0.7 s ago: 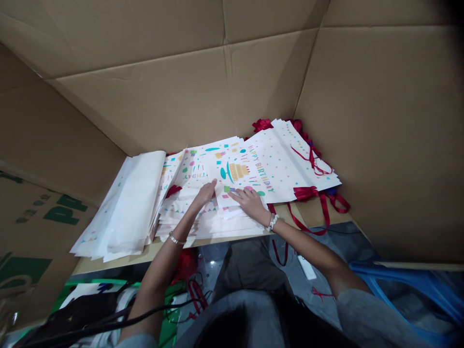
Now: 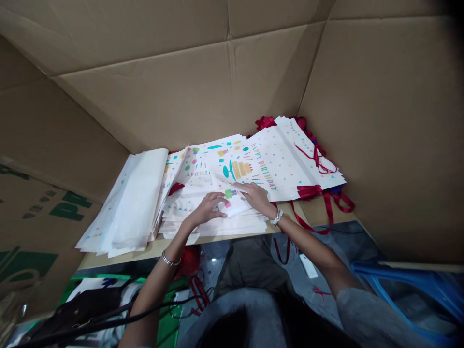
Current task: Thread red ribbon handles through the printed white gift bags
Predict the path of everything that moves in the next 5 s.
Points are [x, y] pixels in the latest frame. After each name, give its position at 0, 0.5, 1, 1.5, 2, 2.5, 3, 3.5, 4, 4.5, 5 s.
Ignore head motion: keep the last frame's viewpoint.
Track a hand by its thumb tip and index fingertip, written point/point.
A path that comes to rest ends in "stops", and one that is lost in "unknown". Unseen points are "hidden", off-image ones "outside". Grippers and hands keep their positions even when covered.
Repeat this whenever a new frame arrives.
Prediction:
left hand: [227, 216]/[227, 205] [225, 199]/[226, 201] [218, 199]/[216, 200] [222, 197]/[220, 200] [221, 201]/[221, 200] [229, 198]/[221, 200] [227, 200]/[220, 203] [221, 197]/[219, 199] [226, 206]/[223, 196] stops
right hand: [242, 192]/[234, 184] [236, 196]/[231, 189] [240, 198]/[231, 191] [233, 210]/[231, 195] [232, 205]/[231, 195] [234, 201]/[231, 195] [242, 196]/[235, 189] [236, 201]/[233, 192] [236, 203]/[234, 193] [241, 194]/[237, 189] [241, 196]/[237, 189]

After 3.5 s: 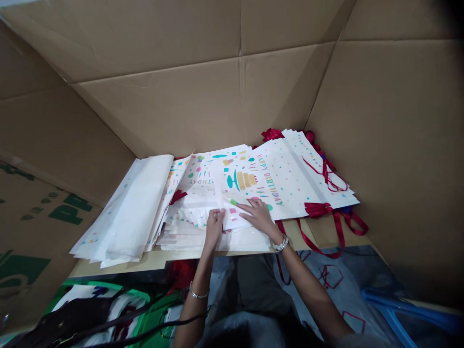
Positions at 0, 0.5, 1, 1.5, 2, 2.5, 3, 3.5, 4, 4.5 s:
left hand: [225, 209]/[221, 211] [229, 219]/[226, 208] [230, 219]/[224, 208] [228, 217]/[224, 207] [227, 218]/[224, 207] [228, 218]/[224, 207] [225, 217]/[222, 207] [227, 217]/[224, 209] [228, 218]/[231, 209] [228, 218]/[225, 209]
right hand: [240, 213]/[237, 204] [239, 216]/[237, 205] [245, 207]/[241, 201] [245, 209]/[241, 201] [242, 213]/[244, 194] [244, 211]/[246, 194] [248, 207]/[248, 192] [248, 207]/[242, 198] [243, 212]/[241, 202] [246, 208]/[243, 208]

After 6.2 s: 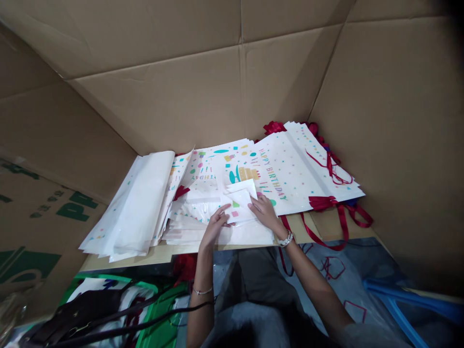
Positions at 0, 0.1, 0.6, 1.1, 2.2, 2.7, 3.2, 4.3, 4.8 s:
left hand: [231, 214]/[230, 205] [230, 215]/[229, 204] [232, 216]/[225, 206] [230, 211]/[230, 214] [232, 208]/[228, 218] [232, 212]/[233, 208] [235, 212]/[226, 204] [233, 210]/[225, 207] [226, 208]/[231, 209]
right hand: [249, 204]/[245, 195] [249, 204]/[245, 196] [249, 204]/[245, 196] [248, 205]/[246, 195] [246, 207]/[244, 195] [241, 216]/[243, 195] [246, 207]/[244, 195] [246, 207]/[244, 195] [242, 214]/[244, 195]

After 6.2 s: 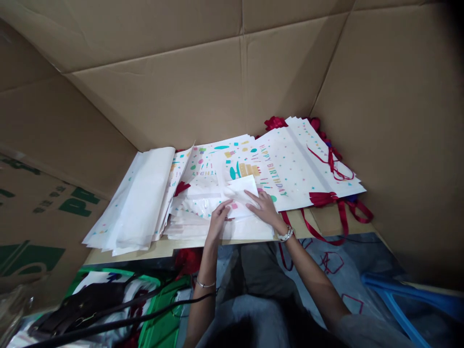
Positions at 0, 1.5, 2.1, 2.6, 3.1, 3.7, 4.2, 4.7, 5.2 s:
left hand: [230, 206]/[231, 202] [231, 210]/[223, 206] [233, 210]/[224, 210] [233, 208]/[232, 202] [230, 211]/[228, 200] [232, 210]/[226, 207] [233, 208]/[230, 211] [235, 201]/[228, 212] [232, 207]/[233, 207]

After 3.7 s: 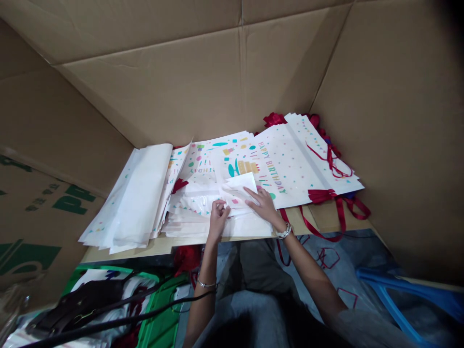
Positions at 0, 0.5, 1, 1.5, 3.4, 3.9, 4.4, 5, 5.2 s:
left hand: [231, 207]/[224, 204] [232, 205]/[228, 208] [233, 199]/[227, 209] [231, 204]/[231, 204] [228, 201]/[227, 205] [229, 203]/[230, 196] [230, 200]/[223, 196] [226, 201]/[229, 202] [229, 205]/[231, 202]
right hand: [246, 200]/[244, 187] [246, 200]/[244, 188] [242, 205]/[243, 188] [246, 199]/[243, 187] [242, 204]/[237, 191] [243, 195]/[238, 187] [244, 193]/[241, 187] [236, 213]/[237, 194] [237, 209]/[237, 194]

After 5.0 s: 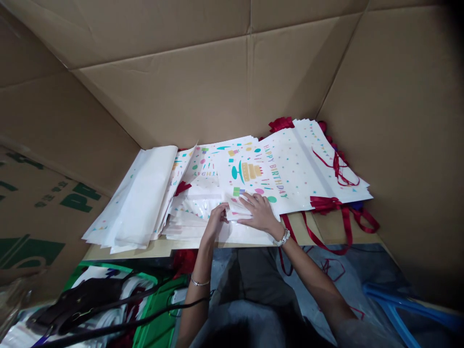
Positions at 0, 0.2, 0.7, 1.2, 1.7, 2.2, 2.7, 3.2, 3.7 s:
left hand: [228, 206]/[230, 207] [230, 210]/[232, 207] [231, 207]/[225, 202] [226, 205]/[231, 207] [232, 208]/[230, 205] [232, 206]/[230, 210] [233, 209]/[232, 205] [227, 203]/[224, 196] [227, 207]/[224, 210]
right hand: [237, 218]/[239, 199] [238, 214]/[239, 199] [240, 214]/[239, 198] [238, 218]/[239, 199] [238, 216]/[239, 199] [239, 213]/[239, 198] [242, 209]/[239, 198] [242, 210]/[238, 198] [245, 202]/[239, 196]

